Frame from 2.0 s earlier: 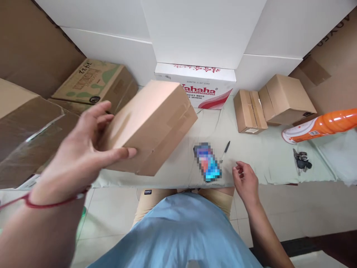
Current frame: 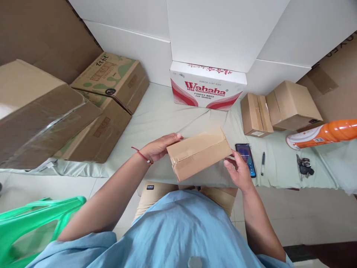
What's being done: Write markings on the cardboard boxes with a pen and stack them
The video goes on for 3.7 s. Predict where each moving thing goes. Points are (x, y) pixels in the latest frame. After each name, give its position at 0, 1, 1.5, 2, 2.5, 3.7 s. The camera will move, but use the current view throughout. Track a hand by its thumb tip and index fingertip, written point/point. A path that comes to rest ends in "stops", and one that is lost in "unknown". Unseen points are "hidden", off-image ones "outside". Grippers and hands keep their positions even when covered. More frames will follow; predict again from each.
brown cardboard box with torn corner: (200, 154) (207, 140) (196, 143) (186, 143) (204, 150) (203, 149)
left hand: (181, 135)/(184, 140) (182, 167)/(180, 149) (179, 163)/(176, 153) (170, 166)/(165, 162) (174, 161)/(171, 154) (155, 164)/(163, 152)
right hand: (226, 161)/(226, 150) (227, 155)/(226, 154) (222, 164)/(220, 156) (214, 176)/(216, 159) (230, 168)/(227, 159) (232, 171)/(230, 155)

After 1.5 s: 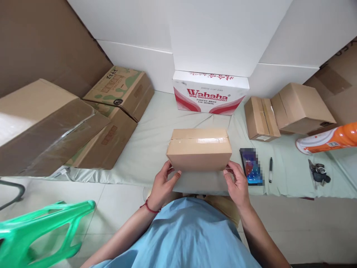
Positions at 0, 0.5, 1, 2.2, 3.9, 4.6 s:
brown cardboard box with torn corner: (199, 150) (189, 150) (207, 157) (205, 156) (194, 147) (206, 160)
left hand: (181, 170)/(179, 159) (173, 173)/(168, 169) (176, 168)/(174, 161) (157, 173)/(165, 159) (161, 184)/(159, 153) (186, 178)/(198, 164)
right hand: (225, 170)/(224, 162) (217, 185)/(218, 167) (234, 175)/(231, 166) (236, 178)/(234, 162) (221, 165)/(218, 169) (273, 170)/(270, 168)

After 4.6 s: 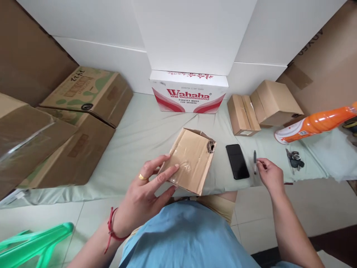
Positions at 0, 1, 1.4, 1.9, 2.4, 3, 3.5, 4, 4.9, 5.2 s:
brown cardboard box with torn corner: (190, 161) (198, 162) (199, 161) (197, 162) (198, 161) (199, 162) (198, 164) (197, 147) (196, 122) (194, 123)
black and clear pen: (255, 162) (283, 156) (302, 153) (231, 138) (226, 139) (252, 155) (265, 166) (259, 161) stops
left hand: (171, 183)/(181, 166) (207, 204)/(204, 178) (214, 191)/(219, 167) (217, 190)/(219, 166) (218, 190)/(218, 166) (217, 190)/(218, 167) (217, 196)/(217, 180) unknown
right hand: (258, 162)/(255, 160) (259, 164)/(256, 165) (287, 149)/(295, 155) (216, 137)/(216, 141) (213, 137)/(212, 141) (235, 143)/(230, 146) (262, 163)/(260, 158) (241, 166)/(231, 152) (223, 143)/(224, 132) (238, 174)/(254, 166)

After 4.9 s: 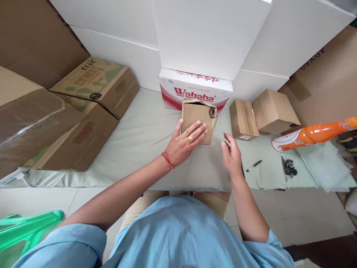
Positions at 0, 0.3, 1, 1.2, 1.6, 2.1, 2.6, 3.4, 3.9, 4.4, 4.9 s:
brown cardboard box with torn corner: (199, 122) (196, 122) (197, 123) (197, 123) (197, 121) (188, 118) (187, 123) (188, 126) (188, 126) (179, 124) (200, 166)
black smartphone: (234, 163) (234, 163) (233, 166) (233, 166) (232, 149) (212, 134) (225, 153) (212, 167) stops
left hand: (193, 140)/(210, 132) (192, 140)/(208, 133) (193, 140)/(208, 134) (193, 141)/(209, 134) (195, 142)/(208, 134) (199, 145)/(206, 138) (180, 146)/(186, 133) (185, 158)/(159, 139) (193, 152)/(163, 138) (169, 140)/(158, 128) (168, 158)/(181, 147)
right hand: (223, 144)/(224, 134) (234, 175)/(249, 170) (227, 171)/(240, 166) (226, 171)/(239, 166) (221, 157)/(238, 150) (198, 145)/(224, 135) (216, 159)/(231, 152) (209, 169)/(219, 157) (217, 160)/(222, 153) (227, 161)/(227, 156) (230, 197)/(214, 166)

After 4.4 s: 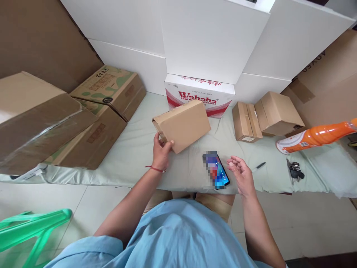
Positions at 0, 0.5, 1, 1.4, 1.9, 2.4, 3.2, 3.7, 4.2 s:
brown cardboard box with torn corner: (183, 126) (203, 165) (228, 163) (262, 123) (258, 112) (257, 111) (260, 109) stops
brown cardboard box with dark corner hole: (39, 121) (39, 121) (39, 121) (39, 121) (39, 121) (39, 121) hidden hidden (25, 132)
left hand: (174, 141)/(163, 130) (173, 157)/(184, 148) (193, 146)/(200, 140) (169, 166)/(170, 167) (135, 180)/(132, 194) (133, 180)/(131, 193) unknown
right hand: (230, 162)/(231, 157) (233, 196)/(217, 166) (243, 187)/(239, 171) (270, 136)/(264, 136) (267, 122)/(260, 124) (249, 124)/(248, 117) (241, 133)/(237, 130) (249, 164)/(246, 162) (243, 165)/(240, 163)

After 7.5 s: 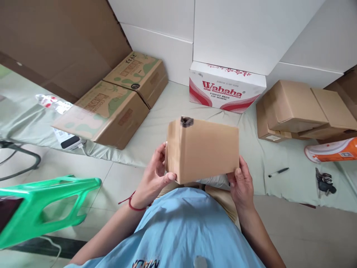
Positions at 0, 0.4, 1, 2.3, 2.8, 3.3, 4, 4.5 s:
brown cardboard box with dark corner hole: (203, 150) (188, 146) (198, 144) (210, 162) (201, 154) (195, 151) (195, 151) (193, 148)
left hand: (174, 173)/(173, 143) (163, 172)/(156, 135) (176, 132)/(179, 124) (185, 146)/(172, 153) unknown
right hand: (236, 168)/(234, 154) (218, 165)/(214, 158) (219, 164)/(220, 155) (239, 154)/(234, 152) (227, 166)/(226, 167) (225, 171)/(225, 184) (278, 175)/(274, 175) unknown

